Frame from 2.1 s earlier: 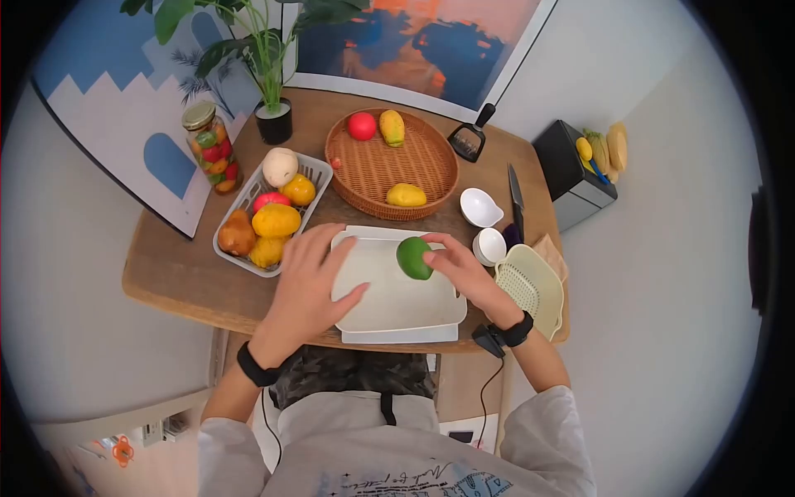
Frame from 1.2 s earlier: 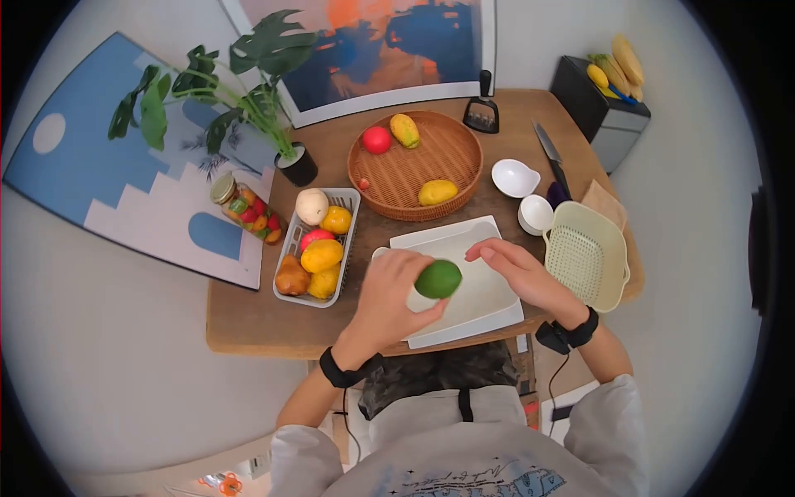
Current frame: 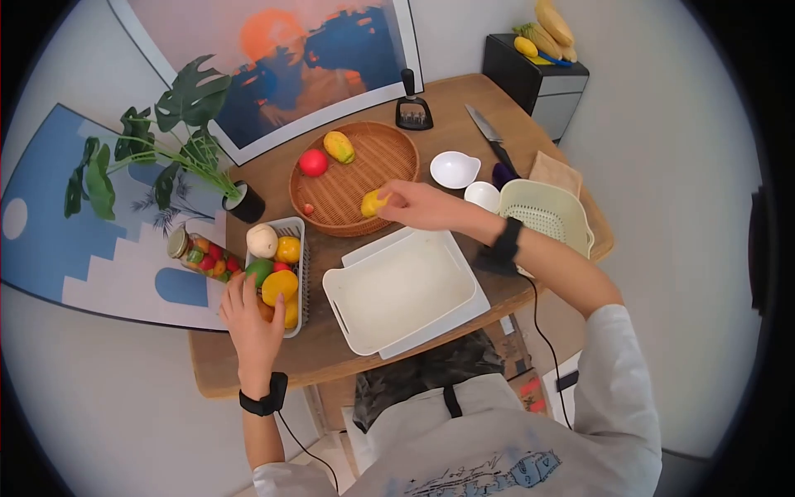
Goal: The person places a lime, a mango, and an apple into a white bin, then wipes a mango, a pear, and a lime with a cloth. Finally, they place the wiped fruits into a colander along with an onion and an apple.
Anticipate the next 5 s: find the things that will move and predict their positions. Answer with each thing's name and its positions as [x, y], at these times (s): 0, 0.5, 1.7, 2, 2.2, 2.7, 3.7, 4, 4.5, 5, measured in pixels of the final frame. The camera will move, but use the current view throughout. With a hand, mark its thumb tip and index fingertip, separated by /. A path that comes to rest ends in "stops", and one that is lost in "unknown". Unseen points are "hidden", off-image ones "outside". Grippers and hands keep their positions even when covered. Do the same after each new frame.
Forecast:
yellow pear-like fruit: [375, 203] [373, 203] [396, 288] [402, 286] [409, 282] [412, 274] [407, 270] [412, 259] [416, 257] [414, 267]
left hand: [276, 299]/[254, 276] [251, 357]/[229, 337] [379, 317]/[367, 289] [383, 318]/[372, 293] [382, 316]/[374, 294] [379, 314]/[372, 298] stops
right hand: [378, 214]/[381, 205] [370, 216]/[373, 196] [405, 303]/[386, 272] [410, 295]/[392, 270] [415, 291]/[399, 269] [431, 284]/[408, 266] [414, 283]/[396, 256] [409, 256]/[407, 235] [411, 235]/[407, 239] [407, 240]/[401, 253]

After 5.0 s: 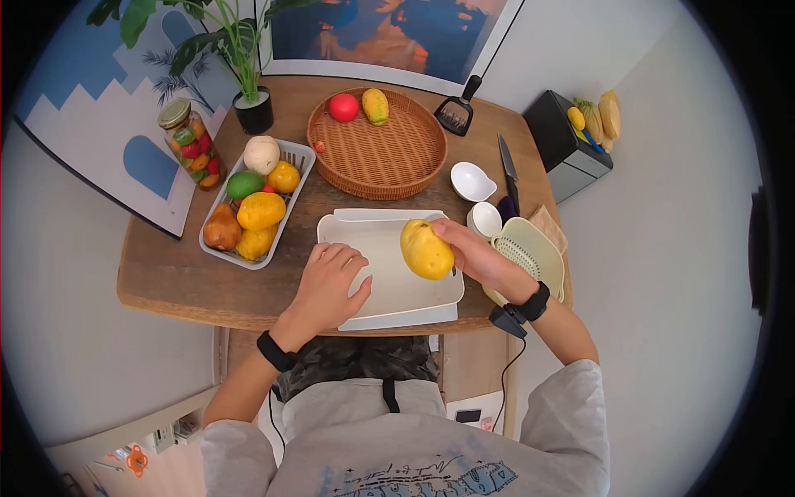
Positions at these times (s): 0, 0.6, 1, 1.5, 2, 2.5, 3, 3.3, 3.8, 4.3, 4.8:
yellow pear-like fruit: [426, 250] [419, 256] [418, 260] [425, 242] [428, 237] [431, 238] [417, 261] [396, 279] [387, 285] [371, 272] [271, 179]
right hand: [434, 221]/[416, 231] [417, 258]/[418, 234] [417, 279]/[415, 239] [425, 264]/[427, 221] [429, 261]/[431, 216] [432, 263]/[437, 216] [418, 283]/[413, 246] [406, 302]/[393, 267] [402, 309]/[395, 272] [400, 298]/[393, 260] [411, 291]/[408, 263]

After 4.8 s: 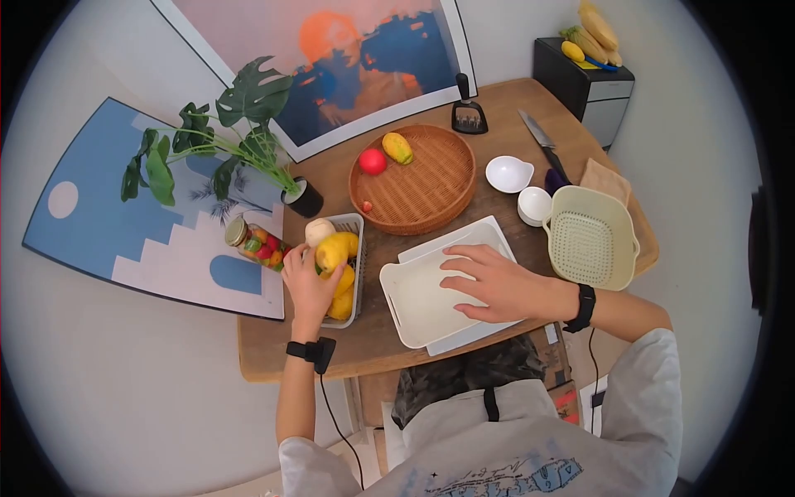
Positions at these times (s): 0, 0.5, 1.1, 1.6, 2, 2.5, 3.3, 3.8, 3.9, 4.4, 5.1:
yellow-green speckled papaya: [397, 148] [397, 148] [397, 148] [397, 148] [397, 148] [395, 147] [423, 209] [454, 269] [457, 271] [469, 288] [472, 291]
left hand: [339, 264]/[316, 248] [341, 291]/[334, 281] [378, 329]/[372, 328] [440, 328]/[431, 319] [445, 328]/[432, 314] [443, 321]/[431, 311] stops
right hand: [461, 308]/[448, 286] [471, 296]/[459, 276] [451, 316]/[445, 305] [443, 253]/[432, 235] [413, 179]/[409, 159] [393, 165]/[397, 133] [443, 222]/[417, 190] [468, 278]/[446, 252] [470, 278]/[448, 252] [478, 273]/[451, 258] [493, 287]/[461, 274]

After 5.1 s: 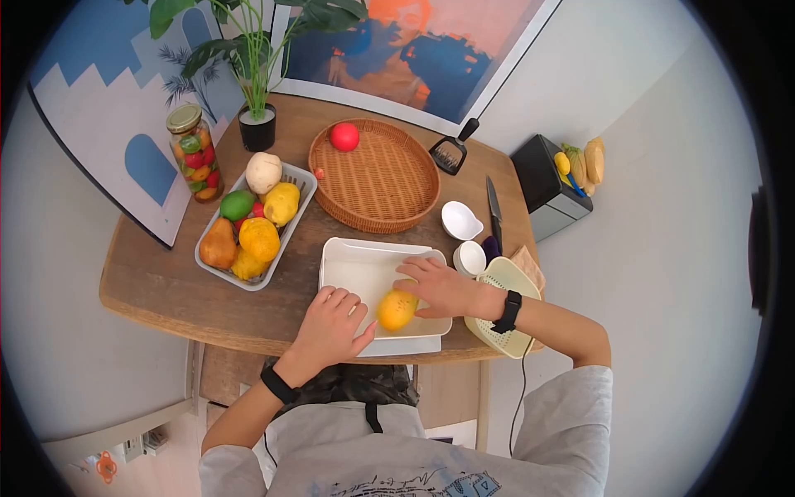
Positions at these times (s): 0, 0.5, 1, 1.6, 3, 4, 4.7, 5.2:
yellow-green speckled papaya: [397, 308] [384, 294] [379, 291] [390, 295] [403, 310] [401, 317] [409, 313] [406, 310]
right hand: [419, 313]/[395, 288] [404, 305]/[390, 274] [392, 307]/[378, 272] [392, 306]/[386, 277] [409, 316]/[399, 290] [412, 315]/[406, 294] [422, 320]/[413, 299] [420, 318]/[410, 296]

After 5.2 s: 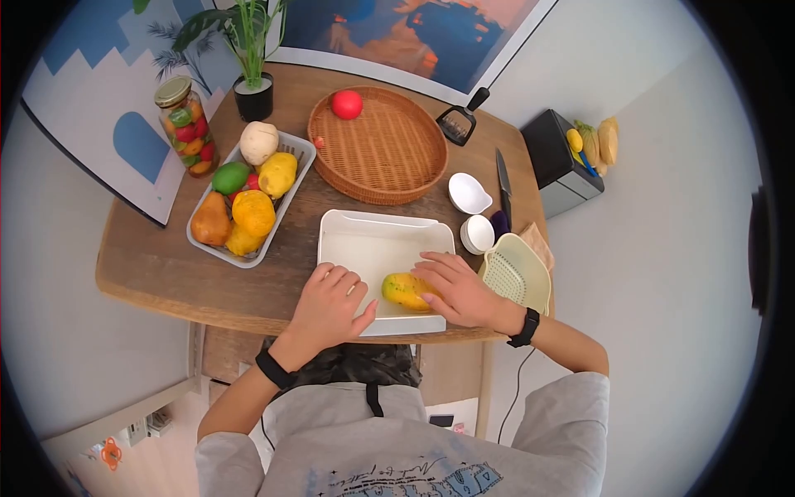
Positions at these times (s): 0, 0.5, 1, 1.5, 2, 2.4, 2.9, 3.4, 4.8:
yellow-green speckled papaya: [410, 292] [410, 279] [406, 267] [403, 267] [398, 272] [380, 266] [380, 266] [380, 266] [401, 261]
right hand: [425, 298]/[415, 273] [425, 299]/[414, 270] [426, 293]/[418, 263] [424, 291]/[417, 262] [422, 299]/[416, 269] [423, 303]/[418, 268] [417, 313]/[406, 274] [413, 310]/[402, 276] [409, 305]/[402, 268]

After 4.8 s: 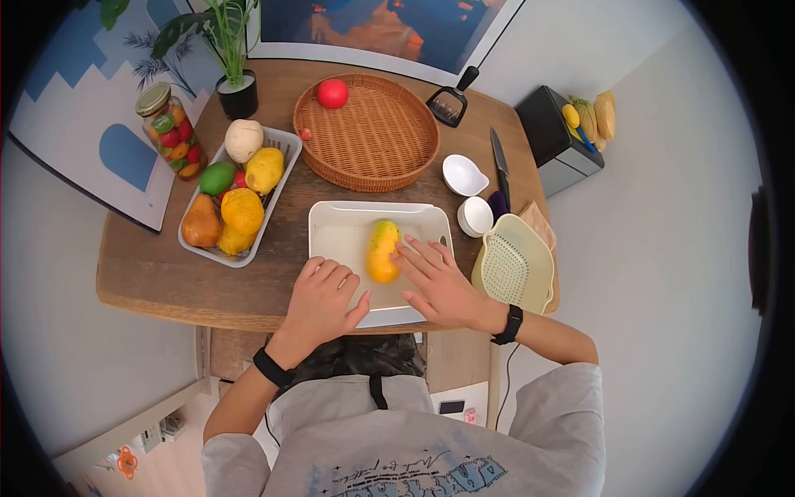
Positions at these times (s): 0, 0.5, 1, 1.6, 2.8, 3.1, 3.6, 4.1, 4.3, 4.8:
yellow-green speckled papaya: [384, 251] [368, 259] [375, 260] [391, 267] [364, 248] [361, 249] [359, 255] [356, 257] [356, 269] [384, 275]
right hand: [405, 294]/[395, 256] [410, 291]/[395, 260] [407, 290]/[386, 262] [413, 287]/[397, 262] [414, 285]/[398, 258] [414, 286]/[397, 260] [414, 286]/[398, 263] [414, 286]/[401, 265] stops

